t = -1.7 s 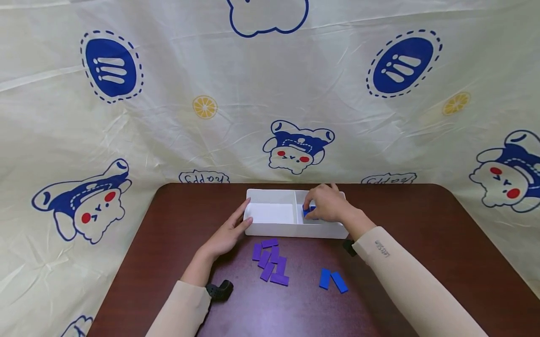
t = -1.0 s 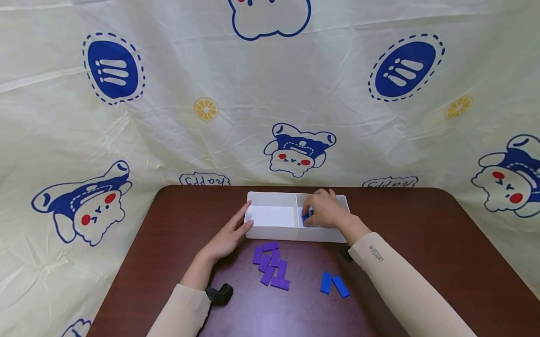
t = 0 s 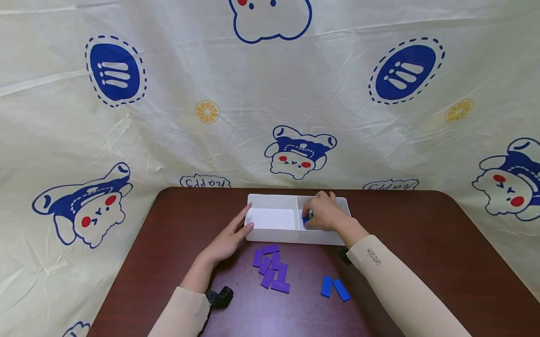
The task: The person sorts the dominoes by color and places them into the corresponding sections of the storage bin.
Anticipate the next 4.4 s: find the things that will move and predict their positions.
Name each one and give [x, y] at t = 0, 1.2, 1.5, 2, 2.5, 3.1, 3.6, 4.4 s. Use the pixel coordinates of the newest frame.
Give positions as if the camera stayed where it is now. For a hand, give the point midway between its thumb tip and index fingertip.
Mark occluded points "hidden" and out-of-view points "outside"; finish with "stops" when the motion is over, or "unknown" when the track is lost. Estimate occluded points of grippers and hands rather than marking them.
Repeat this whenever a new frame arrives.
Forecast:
right hand: [313, 223] [313, 222] [315, 221] [330, 215] [350, 236] [355, 254] [352, 272] [349, 284]

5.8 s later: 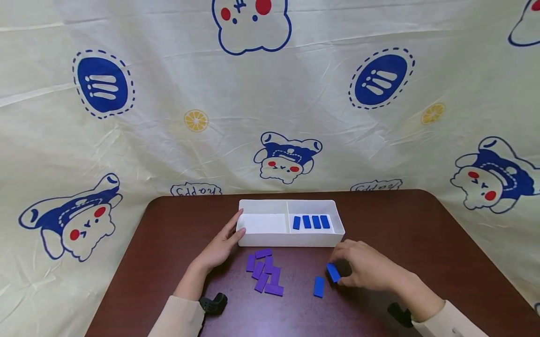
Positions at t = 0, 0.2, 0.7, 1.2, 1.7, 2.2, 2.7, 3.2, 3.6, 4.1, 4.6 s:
blue domino: [333, 272] [334, 263] [334, 232] [332, 222] [332, 226] [328, 229] stops
right hand: [341, 271] [342, 261] [342, 232] [341, 222] [340, 225] [341, 229] [339, 229] [341, 229] [341, 229] [339, 228] [337, 219]

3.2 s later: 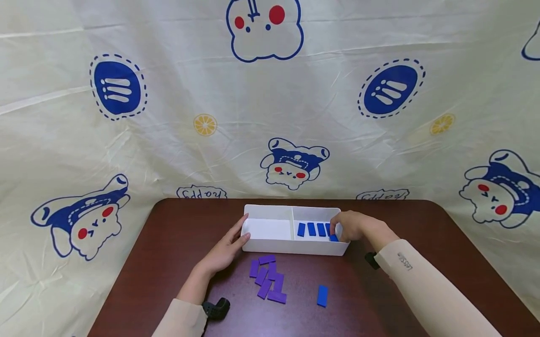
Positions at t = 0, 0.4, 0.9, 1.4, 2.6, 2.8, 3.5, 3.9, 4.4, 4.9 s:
blue domino: [322, 296] [322, 296] [322, 296] [322, 296] [322, 296] [322, 296] [322, 294] [322, 294] [322, 290] [329, 265]
right hand: [346, 237] [347, 237] [345, 236] [343, 226] [334, 276] [331, 289] [330, 296] [330, 295] [331, 290] [337, 265]

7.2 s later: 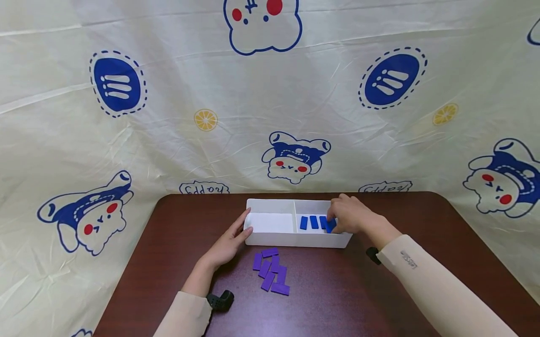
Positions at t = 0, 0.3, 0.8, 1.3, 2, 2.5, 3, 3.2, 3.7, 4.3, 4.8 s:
right hand: [337, 228] [336, 229] [335, 230] [335, 230] [329, 221] [306, 247] [292, 277] [294, 275] [292, 272] [300, 269] [299, 267]

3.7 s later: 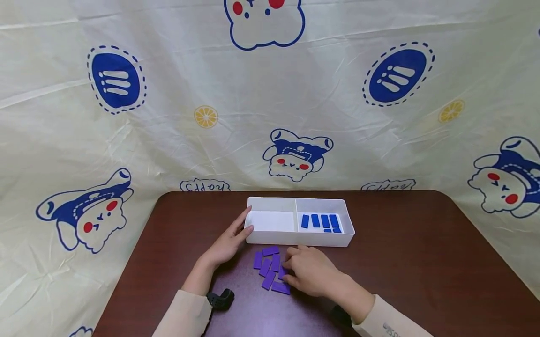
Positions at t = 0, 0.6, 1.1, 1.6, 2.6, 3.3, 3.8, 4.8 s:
purple domino: [282, 271] [288, 265] [289, 266] [291, 263] [306, 234] [316, 220] [319, 218] [306, 213]
right hand: [293, 271] [301, 268] [301, 266] [300, 263] [314, 236] [324, 223] [327, 220] [314, 214]

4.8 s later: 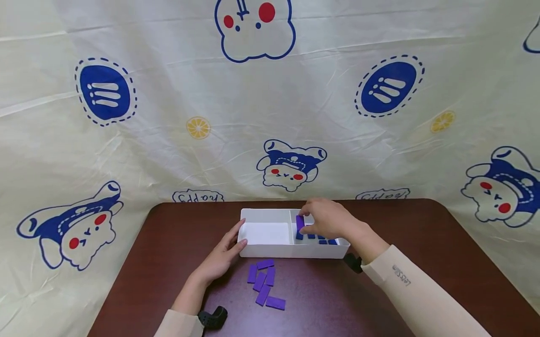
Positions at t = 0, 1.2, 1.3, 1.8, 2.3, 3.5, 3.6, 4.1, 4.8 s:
purple domino: [300, 223] [281, 220] [281, 221] [279, 226] [279, 228] stops
right hand: [309, 224] [290, 221] [289, 221] [288, 226] [287, 229] [284, 230] [283, 238] [282, 295] [281, 306]

